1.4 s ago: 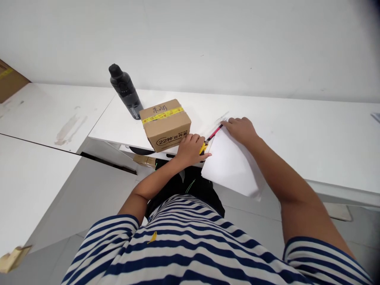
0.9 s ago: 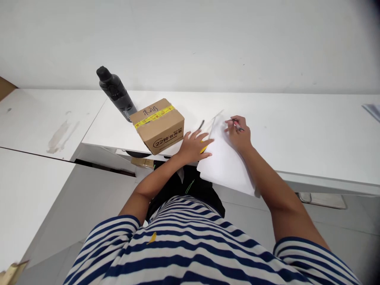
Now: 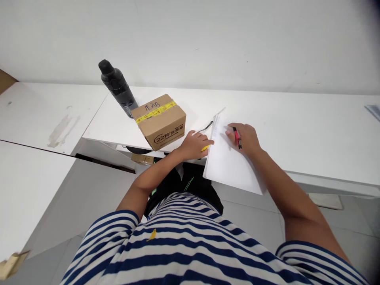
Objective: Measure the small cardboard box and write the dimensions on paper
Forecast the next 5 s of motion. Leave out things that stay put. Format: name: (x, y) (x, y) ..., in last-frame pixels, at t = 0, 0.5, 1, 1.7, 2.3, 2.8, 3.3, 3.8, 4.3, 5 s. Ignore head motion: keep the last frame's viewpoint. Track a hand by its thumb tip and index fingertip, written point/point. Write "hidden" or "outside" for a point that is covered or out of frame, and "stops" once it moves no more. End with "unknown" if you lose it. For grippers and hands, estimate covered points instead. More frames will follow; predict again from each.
red and black pen: (237, 137) (236, 134) (234, 134) (234, 135) (235, 135) (235, 134) (235, 134) (213, 130) (192, 147) (192, 147)
yellow tape measure: (205, 148) (207, 148) (208, 149) (208, 149) (208, 149) (208, 149) (208, 149) (196, 149) (185, 160) (186, 97)
left hand: (206, 149)/(212, 144) (207, 151)/(210, 146) (207, 151)/(210, 146) (207, 152)/(210, 147) (207, 151)/(210, 147) (207, 152)/(210, 146) (207, 152)/(209, 146) (201, 154)/(205, 146) (172, 161)/(170, 147) (139, 123)/(137, 130)
right hand: (227, 131)/(225, 129) (218, 126)/(220, 137) (215, 130)/(219, 138) (216, 130)/(220, 139) (217, 130)/(222, 138) (218, 130)/(224, 139) (218, 130)/(221, 139) (222, 132)/(221, 123) (180, 160)/(187, 145) (187, 99)/(190, 84)

